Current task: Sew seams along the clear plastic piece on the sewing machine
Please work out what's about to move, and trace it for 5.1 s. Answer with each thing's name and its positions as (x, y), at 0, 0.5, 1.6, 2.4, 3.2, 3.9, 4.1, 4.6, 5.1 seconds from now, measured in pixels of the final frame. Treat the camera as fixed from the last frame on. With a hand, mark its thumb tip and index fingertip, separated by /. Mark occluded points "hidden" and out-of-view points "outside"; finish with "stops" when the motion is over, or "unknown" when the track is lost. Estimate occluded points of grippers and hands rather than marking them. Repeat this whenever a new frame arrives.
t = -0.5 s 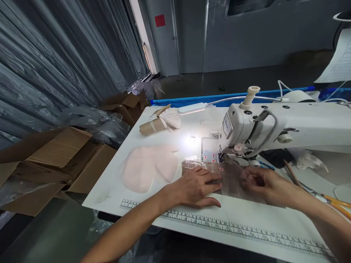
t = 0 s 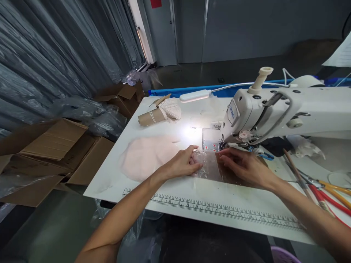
clear plastic piece: (209, 165) (211, 165) (210, 165) (211, 164) (211, 164) (215, 166) stops
left hand: (206, 168)/(202, 150) (206, 160)/(198, 144) (210, 187)/(208, 187) (214, 191)/(217, 188) (217, 195)/(218, 188) (222, 158)/(219, 151) (221, 159)/(221, 149) stops
right hand: (222, 161)/(217, 159) (229, 164)/(219, 155) (230, 170)/(220, 161) (232, 170)/(220, 163) (237, 178)/(223, 175) (233, 167)/(222, 161) stops

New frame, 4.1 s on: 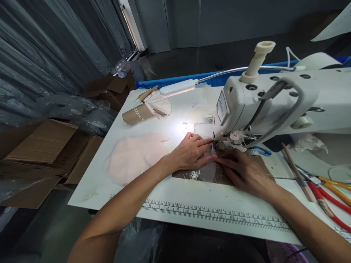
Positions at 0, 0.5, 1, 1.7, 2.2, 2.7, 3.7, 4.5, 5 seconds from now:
clear plastic piece: (207, 167) (208, 167) (207, 167) (207, 169) (209, 168) (210, 162) (214, 158) (209, 161) (209, 161)
left hand: (213, 159)/(213, 147) (213, 160)/(213, 148) (214, 161)/(213, 148) (214, 162)/(212, 148) (215, 166)/(213, 161) (215, 168)/(213, 156) (212, 183)/(202, 160) (187, 141)/(188, 142) (190, 144)/(200, 139)
right hand: (225, 168)/(213, 160) (225, 169)/(213, 160) (226, 169)/(213, 160) (226, 169)/(214, 161) (226, 168)/(215, 159) (227, 169)/(215, 157) (234, 160)/(225, 153) (231, 162)/(221, 155) (249, 153)/(240, 147)

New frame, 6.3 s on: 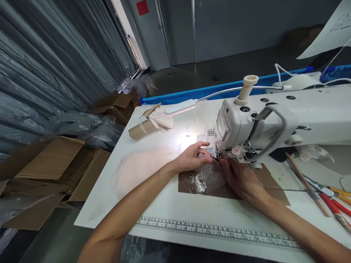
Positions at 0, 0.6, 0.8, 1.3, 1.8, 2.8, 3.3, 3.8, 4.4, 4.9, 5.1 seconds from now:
clear plastic piece: (211, 172) (210, 174) (210, 173) (210, 172) (212, 173) (214, 174) (210, 170) (209, 165) (207, 166) (209, 161) (210, 162)
blue thread snips: (218, 160) (216, 160) (216, 159) (215, 159) (219, 160) (258, 170) (284, 177) stops
left hand: (215, 163)/(212, 146) (213, 163)/(204, 140) (214, 163)/(205, 140) (214, 163)/(201, 139) (212, 165)/(202, 137) (188, 127)/(191, 120) (209, 152)/(208, 157) unknown
right hand: (223, 163)/(221, 166) (219, 162)/(222, 169) (218, 162)/(223, 170) (217, 160)/(222, 170) (222, 163)/(225, 171) (266, 174)/(267, 176) (234, 181)/(221, 176) (234, 194)/(218, 181) (231, 191)/(217, 179) (237, 167)/(229, 167) (237, 174)/(226, 170)

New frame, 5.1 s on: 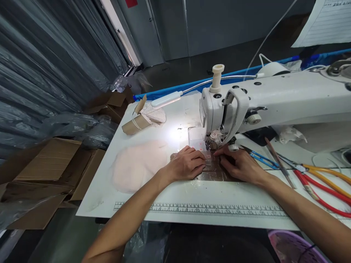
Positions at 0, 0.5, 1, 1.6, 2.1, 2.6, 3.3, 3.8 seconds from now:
clear plastic piece: (201, 152) (201, 152) (201, 153) (202, 151) (201, 150) (201, 148) (199, 143) (200, 142)
left hand: (206, 166)/(205, 166) (207, 166)/(207, 167) (206, 172)/(207, 170) (205, 175)/(207, 169) (204, 173)/(206, 165) (205, 171)/(207, 159) (204, 164)/(207, 151) (205, 163)/(206, 150)
right hand: (223, 160)/(214, 157) (219, 161)/(209, 153) (219, 164)/(208, 157) (218, 165)/(207, 158) (218, 164)/(208, 155) (218, 164)/(209, 157) (223, 154)/(218, 149) (222, 150)/(222, 147)

